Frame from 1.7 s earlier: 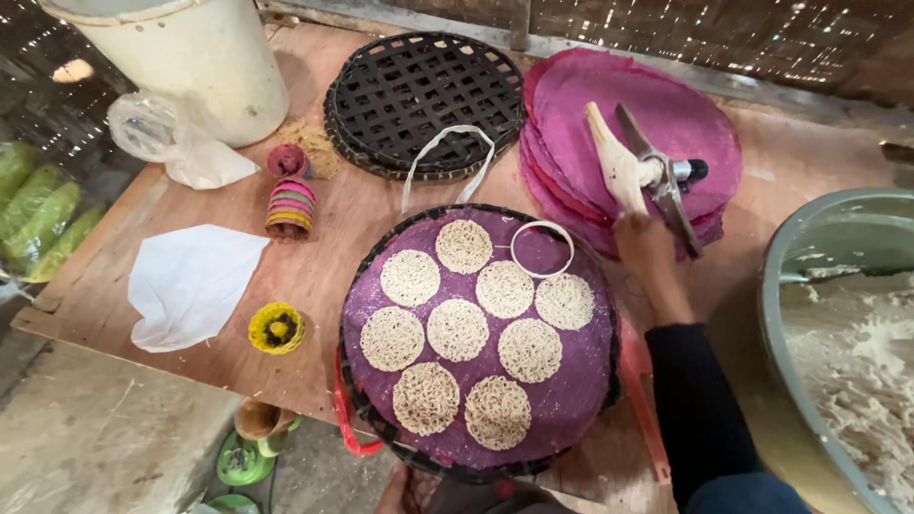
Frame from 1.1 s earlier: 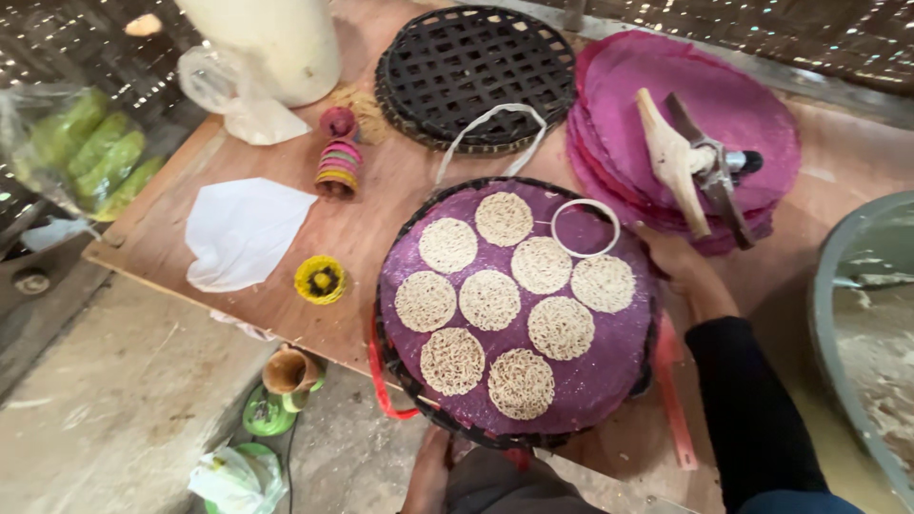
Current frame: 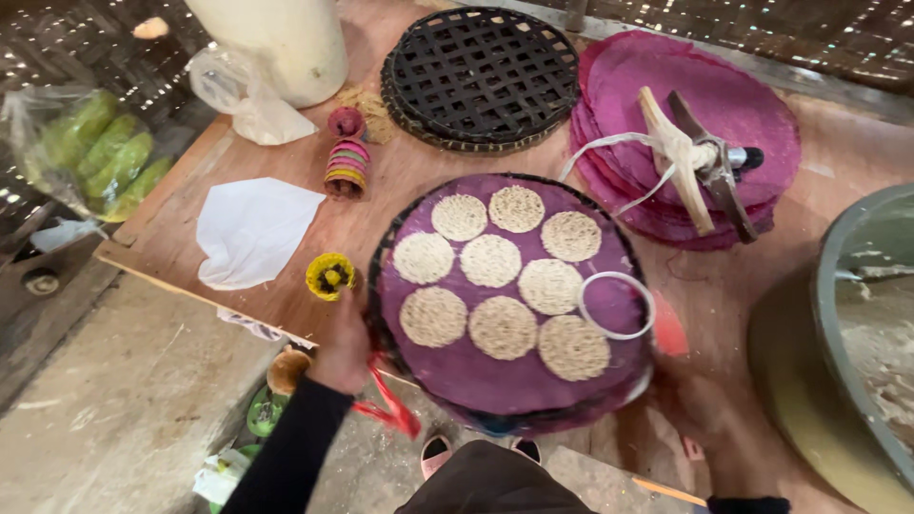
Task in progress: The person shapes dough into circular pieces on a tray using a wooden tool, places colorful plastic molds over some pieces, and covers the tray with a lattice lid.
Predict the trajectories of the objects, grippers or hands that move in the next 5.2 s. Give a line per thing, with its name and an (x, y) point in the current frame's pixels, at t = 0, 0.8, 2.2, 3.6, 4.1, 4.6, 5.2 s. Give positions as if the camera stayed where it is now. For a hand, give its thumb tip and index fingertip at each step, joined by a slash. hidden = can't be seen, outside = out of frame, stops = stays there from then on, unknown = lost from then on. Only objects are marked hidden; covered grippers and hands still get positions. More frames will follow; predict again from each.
round woven tray with purple liner and dough discs: (510, 303) (458, 287) (470, 280) stops
pale wooden press plunger: (674, 157) (680, 173) (620, 295) (595, 296) (662, 259) (471, 235) (464, 230)
metal press barrel with dark wooden handles: (718, 164) (719, 178) (579, 322) (561, 318) (600, 274) (433, 274) (449, 280)
white plastic ring: (615, 306) (561, 331) (561, 331) (561, 331) (561, 331) (561, 337) (642, 281)
left hand: (349, 285)/(397, 292) (352, 213)/(344, 202) (463, 180)/(495, 181) (456, 186)/(477, 192) (529, 245)/(577, 166) (518, 285)/(497, 246) (527, 279)/(506, 238)
right hand: (659, 354)/(630, 351) (685, 216)/(757, 189) (687, 323)/(654, 361) (648, 322)/(664, 365) (717, 318)/(688, 331) (556, 384)/(581, 310) (627, 331)/(653, 282)

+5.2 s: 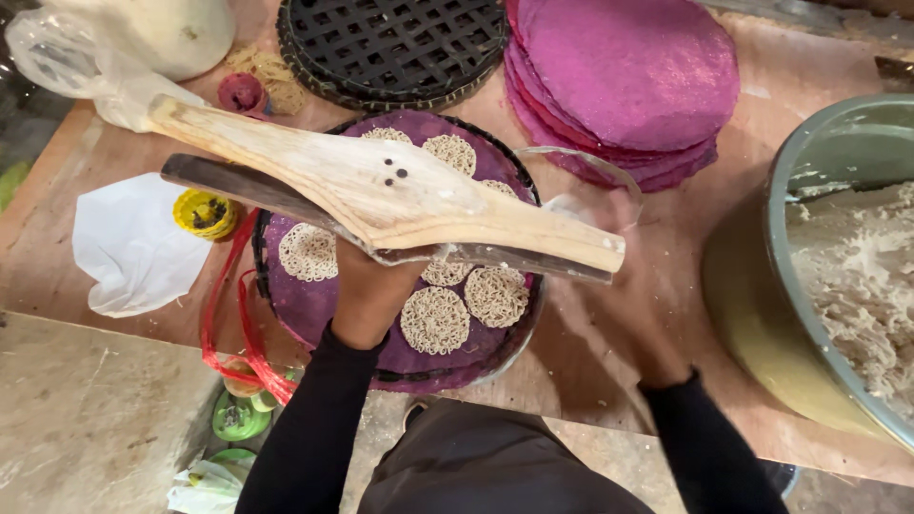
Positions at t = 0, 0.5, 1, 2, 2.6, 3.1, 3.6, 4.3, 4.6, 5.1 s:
pale wooden press plunger: (386, 190) (570, 204) (640, 53) (641, 94) stops
metal press barrel with dark wooden handles: (378, 246) (521, 231) (681, 61) (675, 95) stops
white plastic ring: (578, 221) (627, 225) stops
red plastic mold: (241, 94) (241, 94) (241, 94) (315, 58) (337, 98) (353, 130) stops
yellow plastic mold: (206, 213) (206, 213) (206, 213) (77, 155) (281, 113) (506, 143) (485, 144) (485, 144) (485, 144) (485, 125)
green plastic mold: hidden hidden hidden hidden hidden (360, 164) (464, 227) (511, 341) (481, 310) (481, 310)
yellow plastic mold: hidden hidden hidden hidden hidden hidden (435, 244) (361, 350) (335, 328) (305, 266)
left hand: (443, 241)/(415, 198) (548, 239)/(503, 204) (161, 222)/(94, 199) (128, 172)/(35, 114) (301, 149)/(207, 26) (381, 194)/(323, 86) (449, 264)/(423, 156) (370, 384)/(345, 297) (344, 356)/(304, 282) (295, 307)/(241, 228)
right hand: (562, 278)/(586, 223) (614, 316)/(586, 250) (599, 90)/(656, 51) (325, 48)/(330, 44) (305, 100)/(305, 91) (521, 121)/(525, 114) (479, 207)/(484, 201) (529, 319)/(533, 304) (521, 289)/(524, 262) (486, 146)/(488, 137)

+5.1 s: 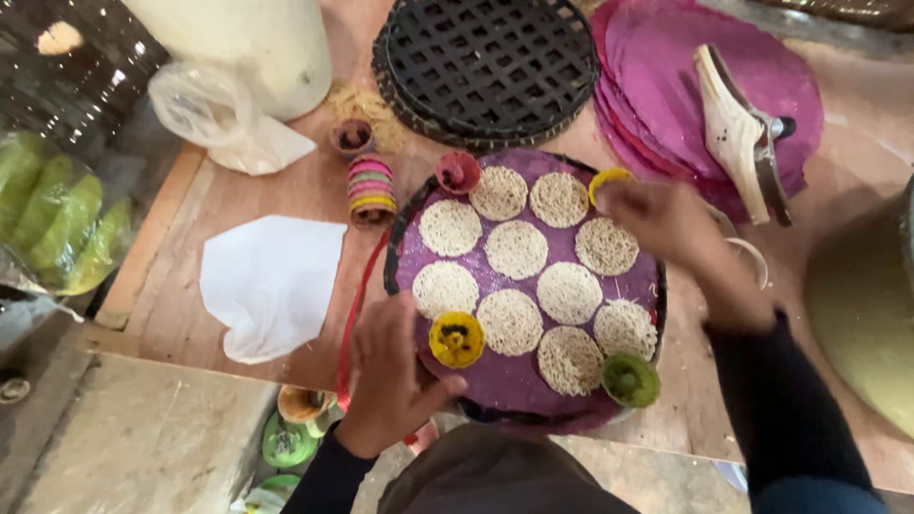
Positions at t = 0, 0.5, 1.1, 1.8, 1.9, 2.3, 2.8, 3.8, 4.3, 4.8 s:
pale wooden press plunger: (731, 133) (731, 133) (731, 133) (731, 133) (731, 133) (736, 147) (471, 220) (217, 284) (196, 282) (171, 270)
metal press barrel with dark wooden handles: (768, 136) (768, 136) (768, 136) (768, 136) (768, 136) (772, 159) (391, 181) (279, 325) (254, 309) (231, 299)
black woven lattice tray: (486, 63) (489, 49) (532, 242) (528, 299) (536, 296) stops
round purple mesh sheet: (718, 89) (718, 89) (718, 89) (718, 89) (718, 89) (718, 89) (718, 89) (724, 107) (727, 106) (637, 162)
left hand: (460, 381)/(405, 302) (318, 305)/(289, 271) (349, 193)/(385, 199) (394, 273)/(366, 251) (392, 277)/(349, 232) (502, 302)/(487, 251) (528, 228)/(506, 175) (329, 296)/(306, 280) (299, 309)/(282, 294) (288, 312)/(288, 294)
right hand: (615, 208)/(612, 198) (492, 109)/(519, 78) (613, 352)/(616, 280) (656, 358)/(666, 308) (738, 258)/(752, 236) (739, 203)/(776, 188) (644, 267)/(620, 195) (701, 171)/(700, 165) (696, 176)/(702, 183) (609, 258)/(587, 236)

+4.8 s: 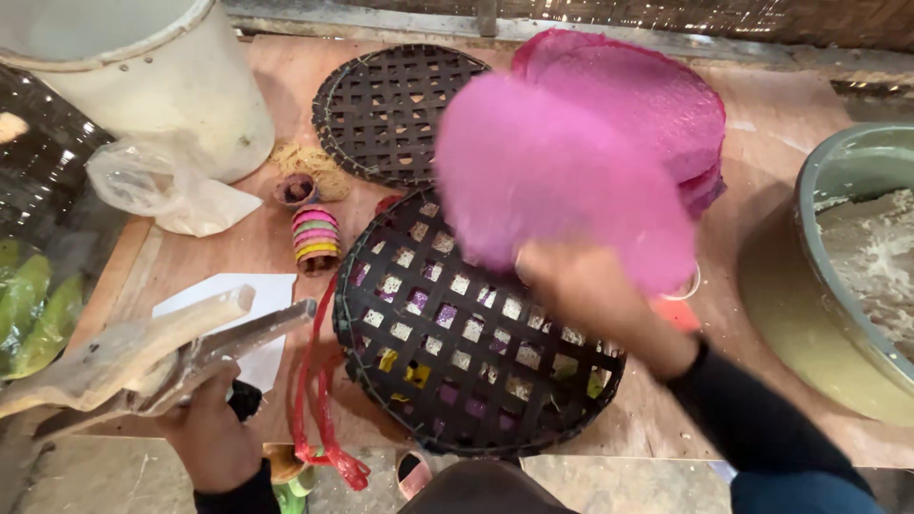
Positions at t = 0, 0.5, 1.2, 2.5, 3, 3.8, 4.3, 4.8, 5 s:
pale wooden press plunger: (100, 364) (173, 330) (255, 339) (489, 331) (490, 334) (446, 343) (456, 318) (434, 304) (387, 291)
metal press barrel with dark wooden handles: (171, 383) (228, 359) (81, 393) (464, 373) (468, 375) (419, 381) (429, 351) (341, 297) (305, 314)
white plastic ring: (678, 280) (678, 280) (610, 253) (427, 385) (427, 385) (427, 385) (427, 385) (427, 385) (438, 378)
round purple mesh sheet: (560, 183) (499, 311) (490, 321) stops
left hand: (236, 385)/(233, 367) (284, 356)/(277, 351) (323, 340)/(279, 320) (272, 270)/(314, 301) (273, 289)/(303, 310) (233, 290)/(256, 320) (247, 272)/(271, 303) (462, 352)/(447, 295) (426, 331)/(408, 296)
right hand: (551, 276)/(526, 259) (472, 433)/(463, 406) (641, 305)/(628, 303) (553, 331)/(583, 377) (556, 336)/(599, 377) (487, 356)/(573, 383) (510, 343)/(570, 348) (543, 287)/(519, 327) (471, 411)/(432, 329)

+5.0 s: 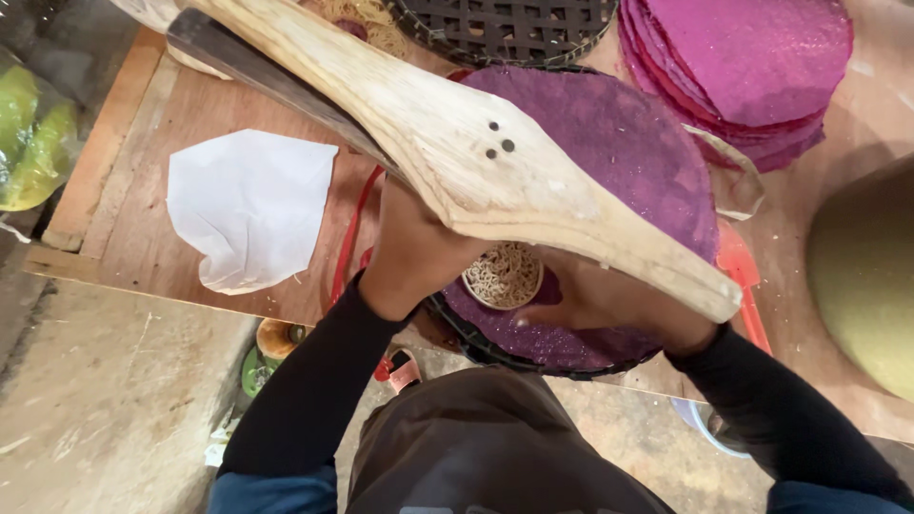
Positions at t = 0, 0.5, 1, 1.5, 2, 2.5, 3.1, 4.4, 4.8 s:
pale wooden press plunger: (471, 160) (469, 170) (462, 187) (692, 300) (885, 460) outside outside outside outside
metal press barrel with dark wooden handles: (378, 160) (377, 168) (335, 196) (584, 302) (516, 284) (708, 350) outside outside outside
white plastic ring: (503, 271) (509, 278) (584, 315) (568, 340) stops
left hand: (511, 215)/(499, 170) (512, 229)/(496, 182) (504, 231)/(492, 197) (607, 272)/(622, 247) (488, 331)/(513, 287) (741, 436)/(763, 376) outside outside outside
right hand: (521, 314)/(503, 218) (517, 317)/(507, 227) (574, 364)/(615, 253) (862, 39)/(791, 3) (770, 369)/(827, 444) outside outside outside outside

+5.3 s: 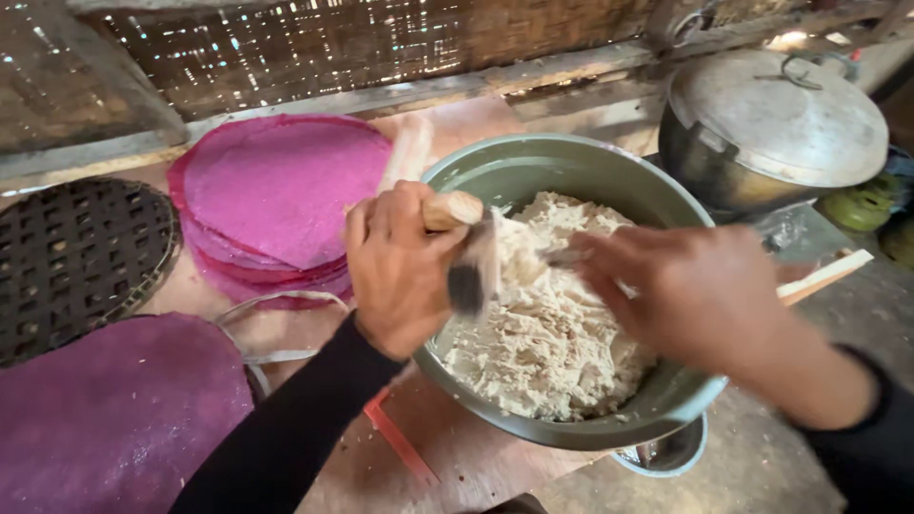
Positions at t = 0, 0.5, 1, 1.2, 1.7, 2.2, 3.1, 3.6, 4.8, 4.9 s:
pale wooden press plunger: (421, 193) (336, 176) (327, 190) (330, 182) (135, 270) (115, 488) outside (249, 273) (73, 428) (46, 446)
metal press barrel with dark wooden handles: (486, 260) (448, 218) (424, 225) (440, 215) outside outside outside (235, 365) (70, 482) (38, 500)
dark brown dough scraper stick: (571, 257) (464, 165) (541, 230) (528, 283) (543, 340) outside hidden hidden hidden hidden
left hand: (467, 241)/(463, 224) (403, 174)/(339, 187) (383, 183)/(342, 203) (418, 174)/(372, 200) (34, 252)/outside outside outside outside outside outside
right hand: (587, 276)/(579, 257) (551, 266)/(537, 194) (612, 311)/(598, 271) (581, 325)/(573, 284) (599, 329)/(604, 320) (162, 466)/(142, 450) outside (315, 271)/(342, 296) (224, 348)/(289, 333) (193, 368)/(261, 347)

